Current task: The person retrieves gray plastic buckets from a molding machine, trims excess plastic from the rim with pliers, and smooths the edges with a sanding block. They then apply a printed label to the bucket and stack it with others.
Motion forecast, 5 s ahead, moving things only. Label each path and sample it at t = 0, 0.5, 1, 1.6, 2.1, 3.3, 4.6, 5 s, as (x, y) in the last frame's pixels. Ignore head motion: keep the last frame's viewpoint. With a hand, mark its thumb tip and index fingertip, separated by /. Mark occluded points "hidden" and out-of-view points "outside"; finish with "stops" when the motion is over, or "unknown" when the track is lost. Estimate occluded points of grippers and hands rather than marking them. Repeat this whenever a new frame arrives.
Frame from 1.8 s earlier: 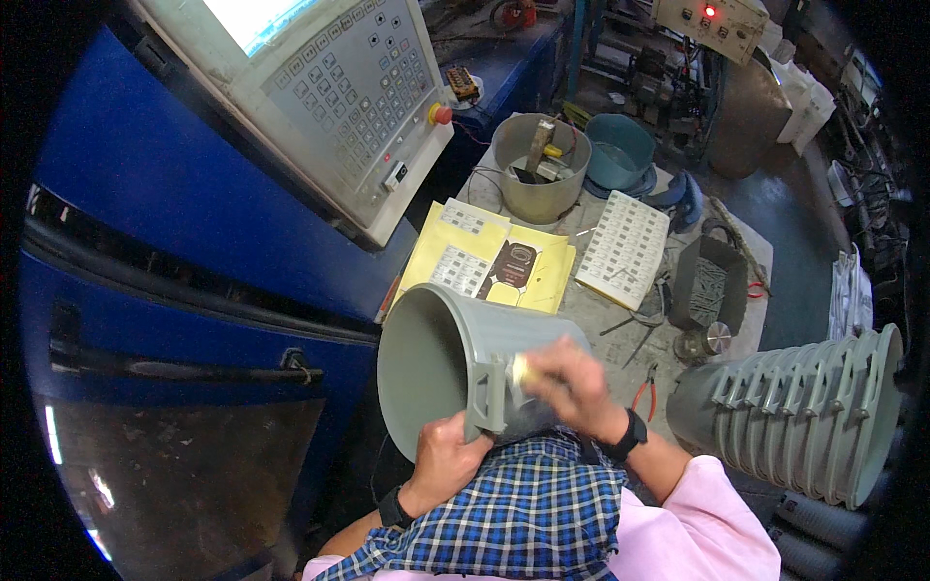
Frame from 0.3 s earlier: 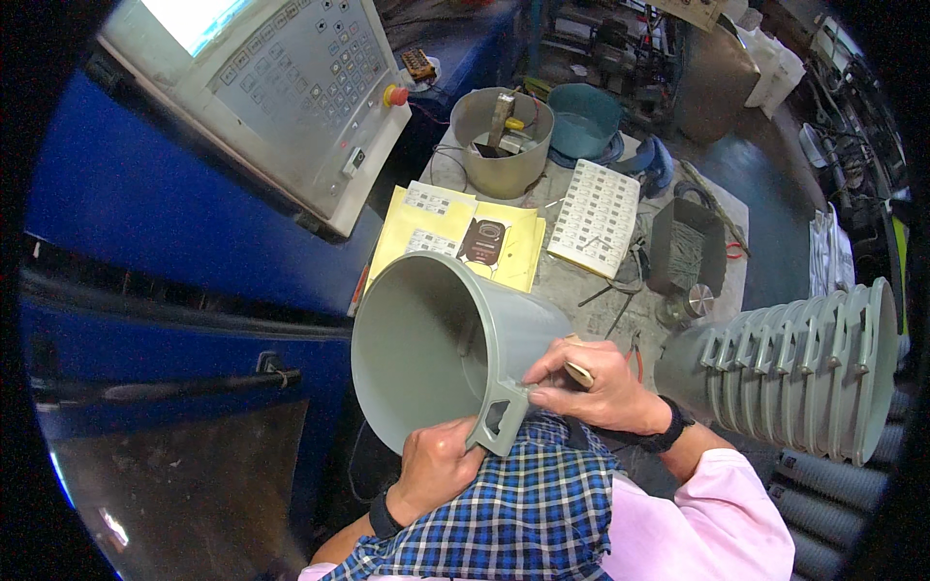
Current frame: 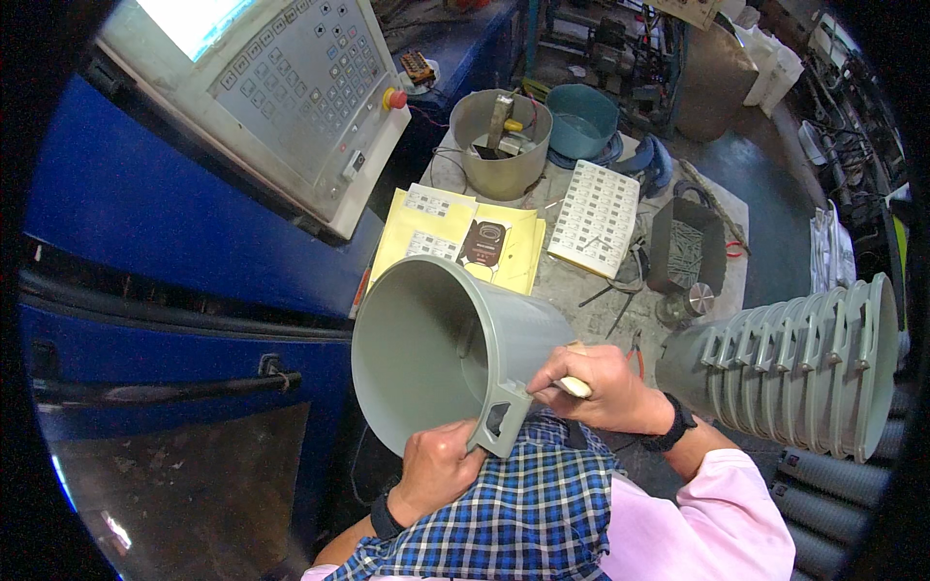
gray plastic bucket: (453, 357) (454, 358) (455, 353) (467, 357) (472, 351) (485, 358) (468, 358) (469, 354)
yellow-handled trimming knife: (570, 385) (557, 401) (549, 394) (547, 315) (561, 391) (589, 453) (627, 314) (580, 446)
left hand: (481, 443)/(484, 435) (479, 443)/(481, 434) (481, 437)/(484, 428) (485, 453)/(491, 443) (487, 446)/(487, 440) (483, 481)/(519, 455) (481, 468)/(506, 443) (483, 466)/(508, 439)
right hand: (538, 397)/(540, 388) (563, 410)/(550, 389) (542, 422)/(540, 385) (546, 327)/(554, 316) (571, 382)/(558, 392) (575, 446)/(591, 473) (578, 358)/(583, 351) (570, 442)/(543, 435)

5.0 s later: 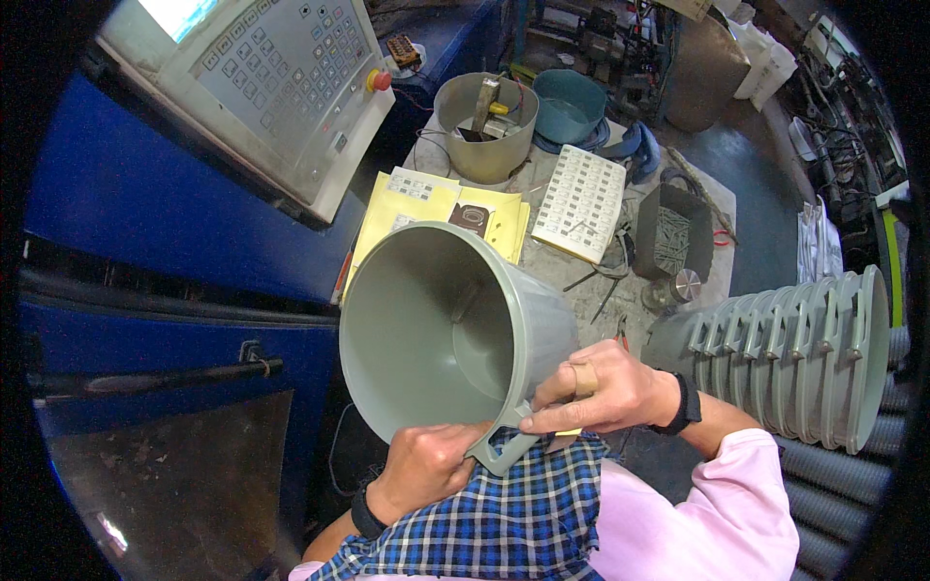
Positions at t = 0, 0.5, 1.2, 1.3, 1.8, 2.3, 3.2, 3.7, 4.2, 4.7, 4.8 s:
gray plastic bucket: (450, 337) (451, 337) (395, 307) (405, 300) (427, 303) (430, 302) (439, 298) (441, 297) (444, 298) stops
yellow-handled trimming knife: (567, 431) (559, 412) (544, 322) (545, 329) (533, 352) (558, 349) (558, 338) (558, 327) (559, 334) (566, 310) (566, 317)
left hand: (466, 453)/(492, 425) (470, 455)/(496, 433) (457, 369)/(457, 362) (466, 356)/(464, 352) (482, 355)/(481, 351) (486, 355)/(488, 354) (496, 352)/(499, 352) stops
right hand: (556, 427)/(528, 420) (562, 428)/(555, 418) (554, 312)/(535, 315) (550, 323)/(537, 333) (525, 357)/(535, 360) (524, 358)/(542, 358) (535, 347)/(536, 338) (534, 341)/(549, 323) (532, 358)/(541, 332) (544, 329)/(546, 315) (542, 332)/(545, 315)

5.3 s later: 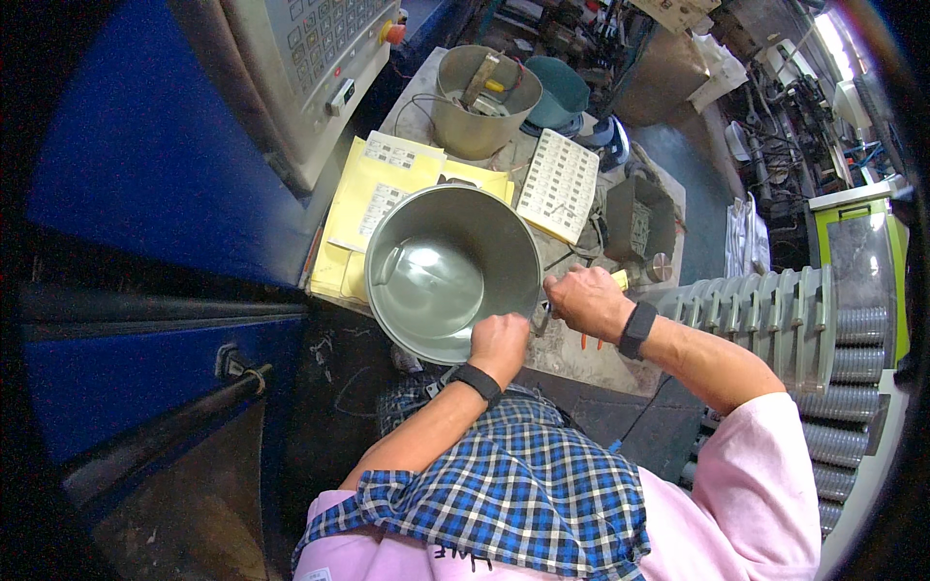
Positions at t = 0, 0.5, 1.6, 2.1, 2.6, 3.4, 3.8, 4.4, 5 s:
gray plastic bucket: (453, 273) (469, 274) (483, 296) (488, 298) (475, 294) (478, 295) (463, 295) (458, 293) (448, 292)
yellow-handled trimming knife: (586, 290) (572, 317) (578, 349) (574, 360) (591, 318) (609, 318) (613, 308) (559, 311) (552, 334)
left hand: (513, 337)/(514, 337) (518, 343)/(519, 344) (496, 384)/(496, 384) (497, 386)/(496, 388) (494, 382)/(495, 383) (498, 381)/(497, 383) (495, 378)/(496, 380) (493, 375)/(492, 377) (487, 370)/(486, 372)
right hand: (560, 302)/(564, 294) (565, 320)/(583, 329) (563, 350)/(581, 361) (563, 367)/(576, 377) (588, 316)/(585, 328) (589, 333)/(589, 328) (587, 304)/(588, 294) (566, 316)/(569, 309) (538, 341)/(552, 342)

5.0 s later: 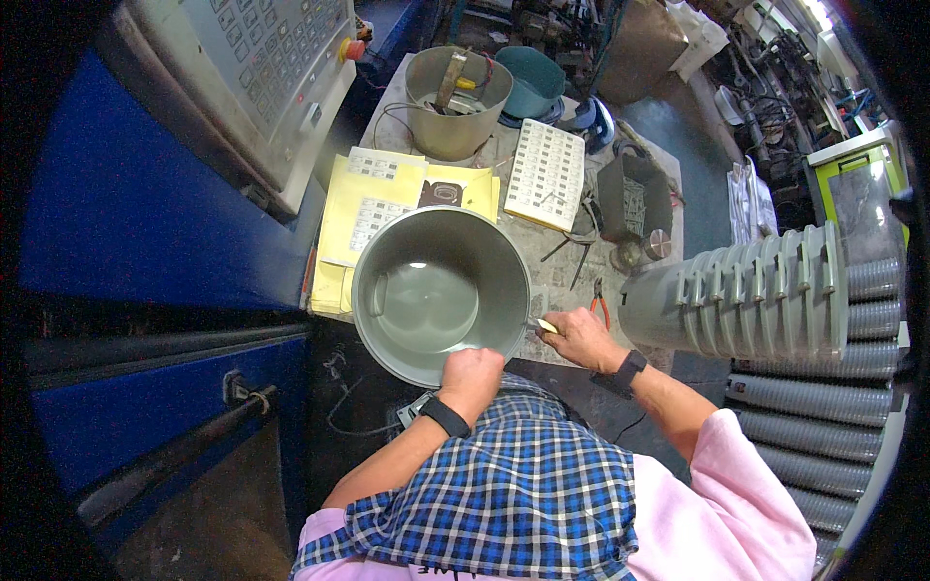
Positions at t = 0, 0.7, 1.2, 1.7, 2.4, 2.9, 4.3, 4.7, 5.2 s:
gray plastic bucket: (442, 296) (436, 298) (470, 256) (501, 318) (526, 273) (563, 267) stops
yellow-handled trimming knife: (548, 327) (564, 292) (573, 287) (594, 294) hidden hidden hidden hidden hidden
yellow sheet of small white labels: (373, 200) (373, 200) (373, 200) (373, 200) (373, 200) (373, 200) (396, 206) (395, 209) (387, 222)
blue sliding machine door with black handle: (174, 469) (174, 469) (174, 469) (174, 469) (174, 469) (158, 536) (221, 401) stops
left hand: (488, 369)/(488, 371) (485, 370)/(484, 371) (566, 310)/(559, 255) (437, 312)/(447, 320) (331, 412)/(309, 403) (197, 402)/(206, 407) (368, 265)/(364, 258) (381, 265)/(378, 257) (391, 282)/(389, 276)
right hand: (536, 335)/(551, 334) (549, 296)/(551, 307) (568, 298)/(585, 276) (555, 309)/(548, 301) (594, 274)/(586, 272) (475, 330)/(473, 345) (380, 269)/(380, 253) (388, 263)/(392, 255) (394, 283)/(400, 274)

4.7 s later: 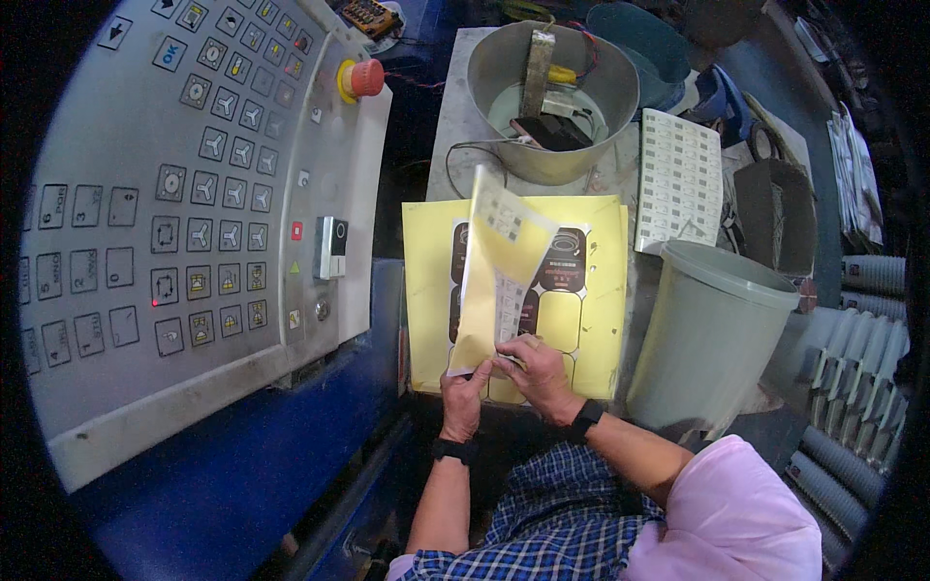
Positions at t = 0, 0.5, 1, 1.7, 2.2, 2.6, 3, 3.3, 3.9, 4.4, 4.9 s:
yellow sheet of small white labels: (497, 276) (489, 292) (486, 320) (471, 264) stops
yellow sheet of brown labels: (535, 308) (535, 308) (535, 308) (535, 308) (535, 308) (535, 308) (527, 316) (531, 325) (551, 368) (546, 378) (531, 318)
brown product label: (562, 260) (562, 260) (562, 260) (562, 260) (562, 260) (562, 260) (562, 260) (549, 263) (560, 293) (566, 308) (502, 262)
small white barcode label: hidden hidden (516, 387) (637, 444) hidden hidden hidden hidden hidden hidden hidden
left hand: (490, 363)/(485, 347) (504, 377)/(501, 365) (505, 391)/(504, 384) (467, 383)/(455, 376) (640, 413)/(683, 404) (573, 401)/(577, 367) (497, 370)/(490, 348) (545, 329)/(546, 307) (559, 341)/(559, 336) (561, 354)/(558, 348) (478, 312)/(481, 303)
right hand: (498, 361)/(503, 350) (508, 384)/(515, 370) (515, 390)/(517, 383) (651, 458)/(643, 443) (705, 406)/(702, 386) (647, 443)/(638, 439) (563, 319)/(577, 303) (557, 322)/(561, 303) (562, 359)/(562, 339) (566, 362)/(568, 351) (595, 307)/(601, 297)

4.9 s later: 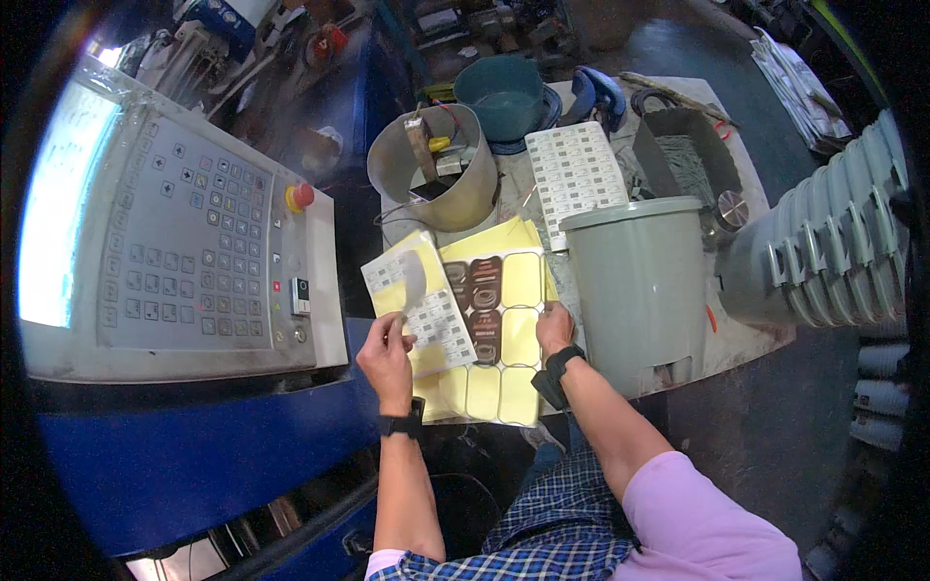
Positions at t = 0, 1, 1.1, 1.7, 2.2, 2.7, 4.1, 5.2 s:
gray plastic bucket: (636, 295) (636, 295) (636, 295) (636, 295) (636, 295) (660, 307) hidden hidden
brown product label: (411, 285) (663, 317) (661, 313) (647, 298) (642, 292) (671, 372) hidden hidden
left hand: (403, 324)/(407, 318) (655, 288)/(643, 283) (653, 283)/(642, 278) (632, 269)/(622, 267) (627, 275)/(619, 219) (644, 304)/(624, 300) (332, 451)/(377, 475) (517, 361)/(527, 385)
right hand: (536, 312)/(543, 303) (679, 332)/(677, 344) (678, 327)/(677, 339) (663, 318)/(666, 328) (656, 317)/(667, 334) (722, 351)/(720, 362) unknown

